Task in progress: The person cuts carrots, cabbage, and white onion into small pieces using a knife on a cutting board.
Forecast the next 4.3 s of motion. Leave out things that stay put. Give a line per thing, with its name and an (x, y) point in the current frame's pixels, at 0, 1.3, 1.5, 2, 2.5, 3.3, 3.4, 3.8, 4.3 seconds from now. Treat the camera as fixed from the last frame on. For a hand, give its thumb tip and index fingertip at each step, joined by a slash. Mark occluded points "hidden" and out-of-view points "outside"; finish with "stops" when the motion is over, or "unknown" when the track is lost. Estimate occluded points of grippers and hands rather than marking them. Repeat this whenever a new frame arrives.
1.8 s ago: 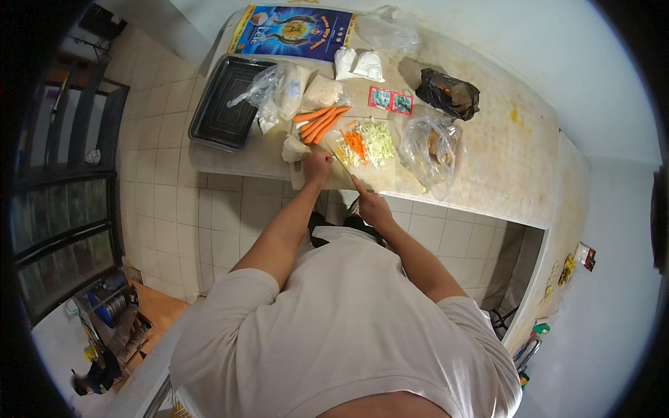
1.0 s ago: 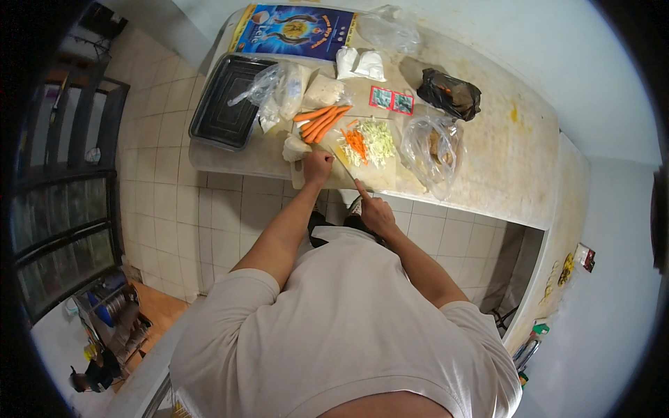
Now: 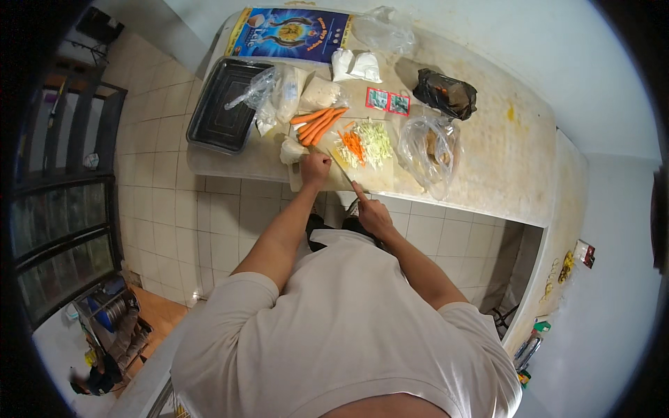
kitchen knife: (345, 172) (347, 172) (345, 173) (345, 173) (346, 172) (356, 172) (357, 169) (348, 178) (361, 168)
left hand: (329, 161)/(327, 162) (329, 161)/(327, 162) (329, 160)/(327, 163) (329, 161)/(327, 164) (332, 164)/(331, 164) (328, 160)/(330, 159) (327, 162)/(330, 158) (314, 176)/(312, 164) (302, 154)/(292, 136)
right hand: (362, 206)/(357, 182) (361, 205)/(357, 181) (360, 205)/(355, 182) (361, 207)/(357, 182) (358, 201)/(354, 177) (367, 205)/(366, 180) (367, 202)/(366, 177) (367, 207)/(361, 185) (370, 195)/(370, 172)

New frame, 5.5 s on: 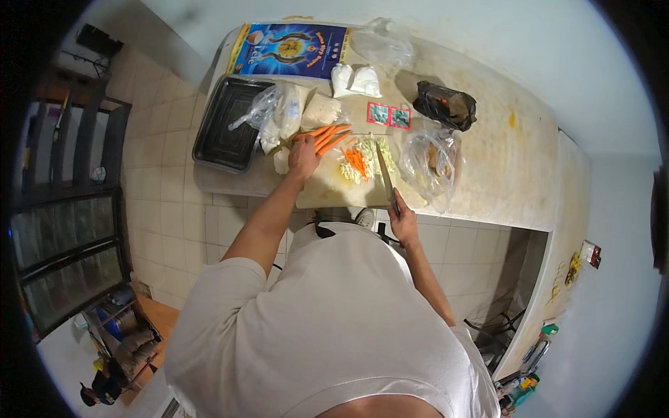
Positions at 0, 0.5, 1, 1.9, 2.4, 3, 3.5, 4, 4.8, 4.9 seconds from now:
kitchen knife: (387, 179) (380, 182) (375, 176) (348, 181) (349, 185) (350, 188) (347, 187) stops
orange carrot: (332, 143) (325, 151) (314, 166) (320, 176) (322, 177) (323, 178) stops
left hand: (319, 156)/(312, 141) (317, 166)/(311, 164) (301, 173)/(299, 170) (331, 172)/(324, 173) (332, 175)/(328, 174) (334, 174)/(331, 173) (333, 175)/(330, 175) (333, 176)/(329, 175) (336, 181)/(333, 181) (336, 182)/(333, 182)
right hand: (390, 209)/(396, 189) (384, 210)/(390, 190) (383, 206)/(386, 185) (362, 211)/(355, 187) (362, 221)/(357, 192) (364, 220)/(357, 195) (362, 222)/(353, 193) (353, 212)/(349, 185) stops

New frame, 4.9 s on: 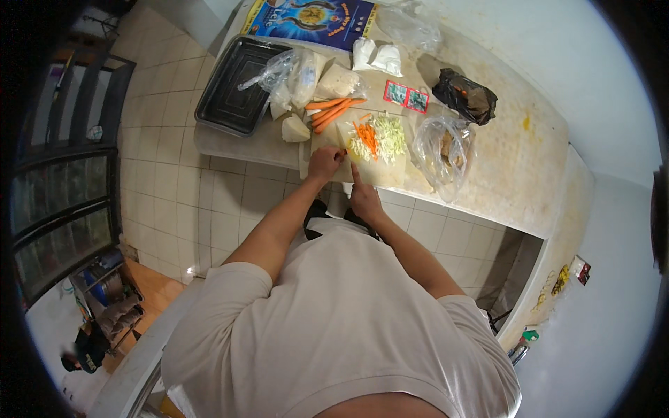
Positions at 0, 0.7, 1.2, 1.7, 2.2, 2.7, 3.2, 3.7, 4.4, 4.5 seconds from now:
kitchen knife: (350, 159) (350, 157) (350, 154) (359, 153) (410, 163) (422, 169) (433, 176) (426, 165) (381, 154) (381, 154)
carrot stem end: hidden hidden hidden (351, 149) (350, 152) (346, 151) (446, 105) hidden hidden hidden
left hand: (342, 156)/(339, 156) (342, 158)/(347, 142) (341, 156)/(339, 147) (333, 143)/(325, 143) (350, 154)/(344, 150) (347, 150)/(340, 151) (448, 106)/(434, 104) (388, 105)/(389, 98) (330, 164)/(332, 159) (331, 163)/(333, 158)
right hand: (356, 189)/(357, 162) (356, 190)/(356, 161) (358, 189)/(358, 162) (367, 189)/(370, 162) (404, 193)/(419, 172) (411, 202)/(428, 182) (416, 208)/(436, 189) (417, 203)/(431, 179) (388, 189)/(391, 165) (387, 190)/(391, 165)

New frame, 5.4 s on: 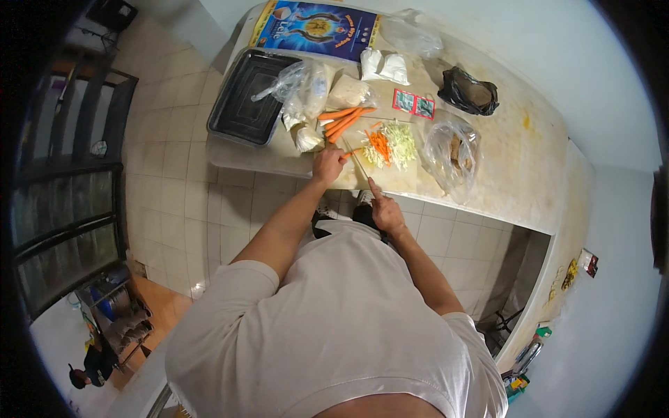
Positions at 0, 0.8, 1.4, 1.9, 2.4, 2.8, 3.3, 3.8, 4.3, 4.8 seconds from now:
kitchen knife: (363, 170) (364, 173) (419, 174) (452, 173) (457, 159) (454, 153) (398, 146) (365, 163) (358, 168) (372, 166)
small carrot tip: hidden hidden (356, 142) (468, 90) (472, 92) (465, 87) (463, 86) hidden hidden hidden
left hand: (344, 160)/(340, 159) (342, 159)/(339, 155) (353, 145)/(351, 143) (450, 110)/(446, 108) (463, 92)/(459, 89) (450, 95)/(452, 84) (333, 156)/(328, 146) (342, 160)/(339, 155) (327, 164)/(327, 160) (340, 160)/(346, 157)
right hand: (374, 203)/(372, 178) (376, 204)/(375, 180) (411, 208)/(424, 187) (434, 203)/(453, 187) (443, 191)/(458, 175) (443, 186)/(456, 167) (406, 178)/(409, 153) (378, 197)/(374, 172) (373, 203)/(369, 177) (380, 202)/(382, 176)

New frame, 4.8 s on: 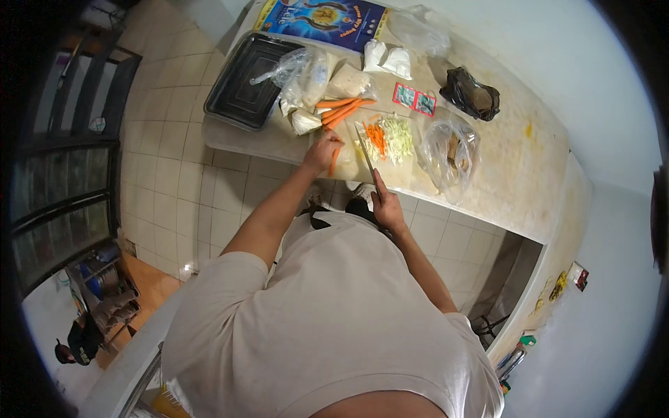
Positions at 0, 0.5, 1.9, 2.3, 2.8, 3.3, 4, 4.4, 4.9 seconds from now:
kitchen knife: (368, 159) (361, 169) (354, 166) (353, 161) (353, 162) (385, 160) (363, 162) (366, 159) (362, 154)
orange carrot: (333, 160) (341, 150) (339, 150) (338, 149) (334, 151) (327, 151) (317, 150) stops
left hand: (337, 150)/(343, 147) (339, 156)/(334, 154) (341, 151)/(340, 150) (340, 150)/(340, 150) (339, 150)/(339, 146) (350, 147)/(346, 142) (349, 154)/(346, 146) (351, 151)/(348, 142) (350, 142)/(347, 139)
right hand: (373, 195)/(377, 170) (370, 199)/(369, 174) (365, 198)/(362, 174) (363, 194)/(361, 169) (361, 193)/(361, 169) (383, 191)/(393, 171) (369, 187)/(372, 178) (370, 187)/(372, 175) (365, 188)/(370, 165)

